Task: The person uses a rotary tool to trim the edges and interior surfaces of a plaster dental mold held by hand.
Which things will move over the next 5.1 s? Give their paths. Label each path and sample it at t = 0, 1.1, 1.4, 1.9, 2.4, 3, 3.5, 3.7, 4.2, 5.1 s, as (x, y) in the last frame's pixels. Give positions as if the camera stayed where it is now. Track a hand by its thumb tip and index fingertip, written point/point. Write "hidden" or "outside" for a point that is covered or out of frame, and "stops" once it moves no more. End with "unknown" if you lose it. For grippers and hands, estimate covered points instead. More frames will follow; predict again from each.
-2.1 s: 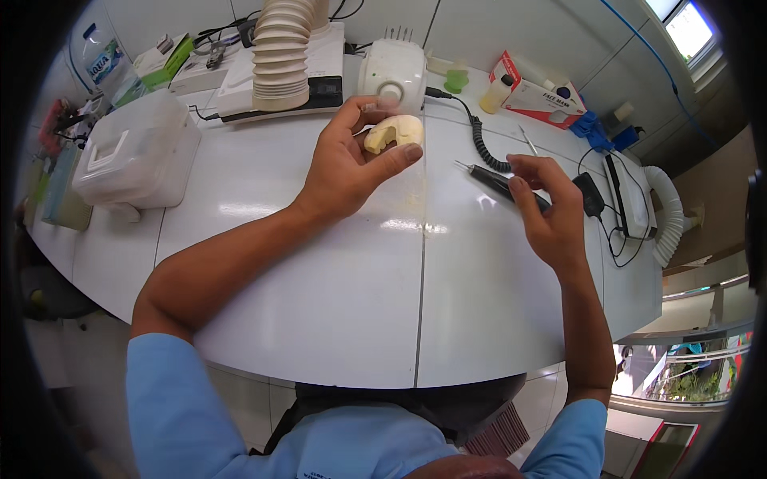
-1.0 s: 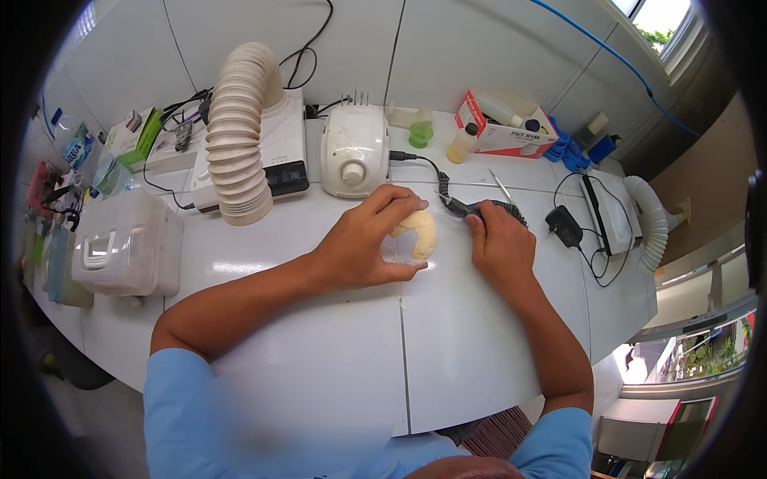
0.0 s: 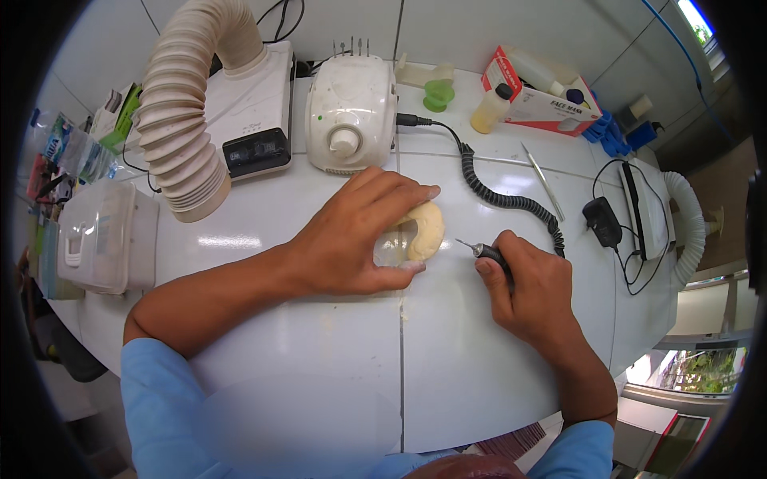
yellow plaster dental mold: (427, 225) (429, 242) (429, 246) stops
black rotary handpiece with coiled cord: (501, 261) (496, 262) (487, 273) (481, 272) stops
left hand: (407, 265)/(439, 192) (406, 284)/(437, 216) (406, 284)/(441, 218) (409, 284)/(439, 225) (413, 287)/(437, 228) (416, 288)/(433, 227) stops
right hand: (477, 261)/(500, 262) (482, 264)/(497, 262) (471, 277)/(486, 276) (459, 281)/(481, 275) stops

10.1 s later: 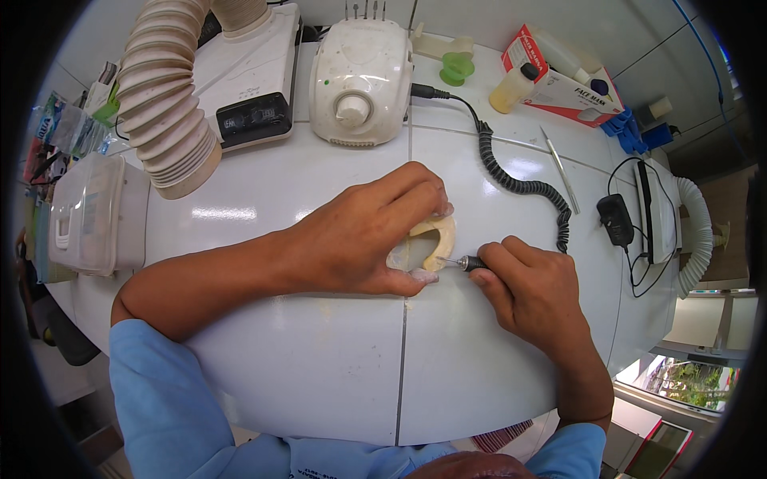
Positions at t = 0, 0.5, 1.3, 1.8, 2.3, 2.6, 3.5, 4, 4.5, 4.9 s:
yellow plaster dental mold: (443, 235) (443, 234) (444, 235) (444, 236) (443, 236) (443, 235) (444, 235) (443, 237) (433, 214) (432, 221)
black rotary handpiece with coiled cord: (489, 267) (487, 268) (490, 266) (488, 268) (493, 262) (492, 260) (491, 262) (487, 269) (507, 240) (508, 237)
left hand: (418, 275)/(440, 215) (418, 275)/(440, 216) (419, 275)/(439, 217) (419, 275)/(438, 217) (417, 275)/(439, 217) (418, 275)/(439, 216) (418, 276)/(438, 215) (417, 276)/(441, 216) (419, 258)/(447, 170) (416, 259)/(457, 186)
right hand: (467, 275)/(488, 268) (467, 275)/(487, 267) (468, 275)/(489, 267) (469, 276)/(488, 268) (471, 268)/(490, 262) (471, 267)/(491, 262) (468, 273)/(488, 265) (467, 278)/(488, 270) (495, 236)/(506, 242) (499, 233)/(508, 241)

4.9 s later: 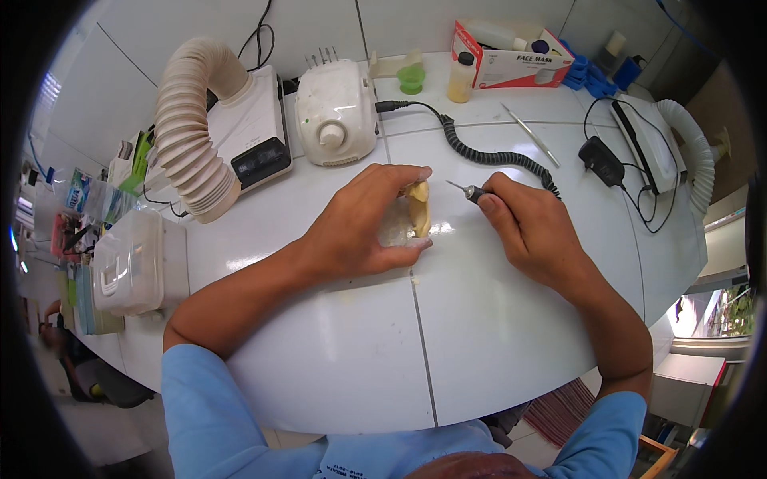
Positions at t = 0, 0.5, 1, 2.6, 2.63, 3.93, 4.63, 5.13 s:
yellow plaster dental mold: (419, 207) (415, 196) (437, 225) (431, 231) (431, 233) (436, 246) stops
black rotary handpiece with coiled cord: (491, 204) (496, 194) (494, 265) (494, 250) (493, 252) stops
left hand: (417, 244)/(429, 171) (416, 241)/(420, 154) (434, 282)/(449, 192) (441, 290)/(441, 206) (441, 292)/(442, 208) (439, 304)/(446, 222) (440, 301)/(446, 220) (443, 298)/(446, 219)
right hand: (480, 201)/(494, 208) (477, 200)/(493, 196) (474, 260)/(468, 229) (449, 288)/(484, 246) (447, 293)/(484, 247) stops

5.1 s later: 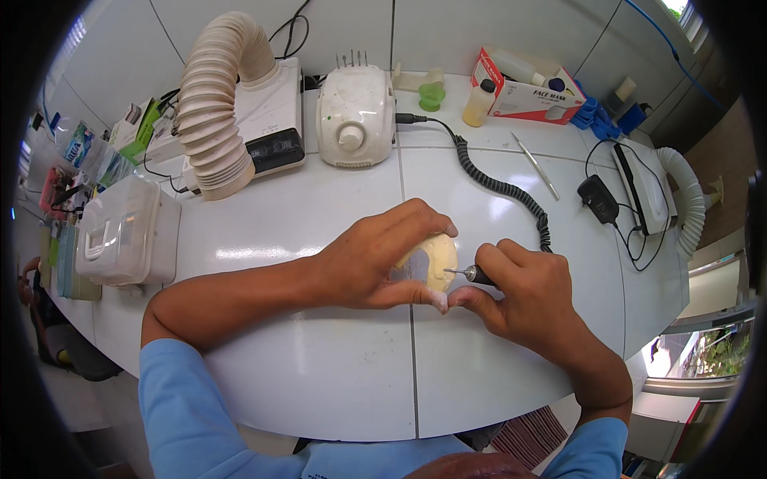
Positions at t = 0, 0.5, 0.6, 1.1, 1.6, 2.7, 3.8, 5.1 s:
yellow plaster dental mold: (439, 256) (440, 256) (440, 255) (440, 257) (440, 260) (442, 262) (443, 272) (443, 273)
left hand: (439, 311)/(451, 235) (439, 311)/(451, 234) (437, 312)/(451, 236) (437, 313)/(450, 238) (432, 313)/(445, 242) (434, 312)/(444, 244) (433, 321)/(446, 254) (432, 322)/(446, 255)

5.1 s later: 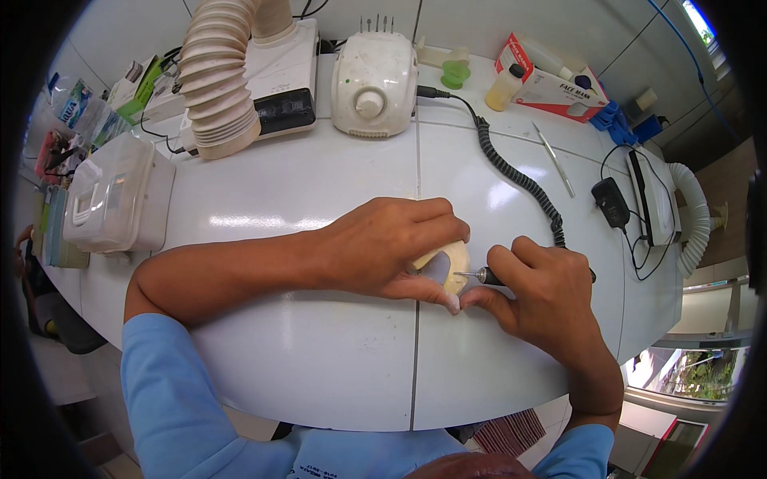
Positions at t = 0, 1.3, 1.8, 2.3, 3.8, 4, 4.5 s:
black rotary handpiece with coiled cord: (505, 277) (510, 268) (508, 270) (515, 263) (510, 264) stops
left hand: (438, 310)/(459, 240) (441, 301)/(460, 231) (441, 301)/(462, 229) (442, 300)/(464, 227) (445, 292)/(470, 221) (445, 294)/(470, 222) (446, 300)/(471, 228)
right hand: (460, 305)/(497, 270) (461, 295)/(501, 262) (461, 297)/(502, 266) (463, 288)/(502, 257) (458, 288)/(500, 256) (460, 293)/(501, 260) (457, 294)/(499, 257)

